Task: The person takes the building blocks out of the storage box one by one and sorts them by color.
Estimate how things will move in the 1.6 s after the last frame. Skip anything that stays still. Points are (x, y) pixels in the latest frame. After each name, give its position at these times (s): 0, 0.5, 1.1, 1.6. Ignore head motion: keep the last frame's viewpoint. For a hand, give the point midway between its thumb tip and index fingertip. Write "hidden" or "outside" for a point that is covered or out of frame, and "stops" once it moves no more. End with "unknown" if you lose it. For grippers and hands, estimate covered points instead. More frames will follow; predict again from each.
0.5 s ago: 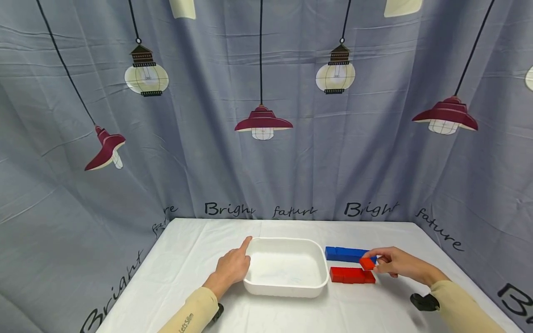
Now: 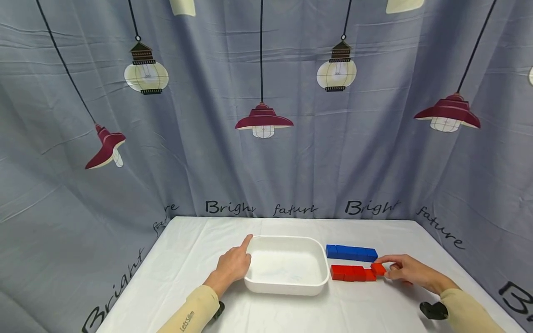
right hand: (387, 270) (388, 274) (381, 277) (378, 279)

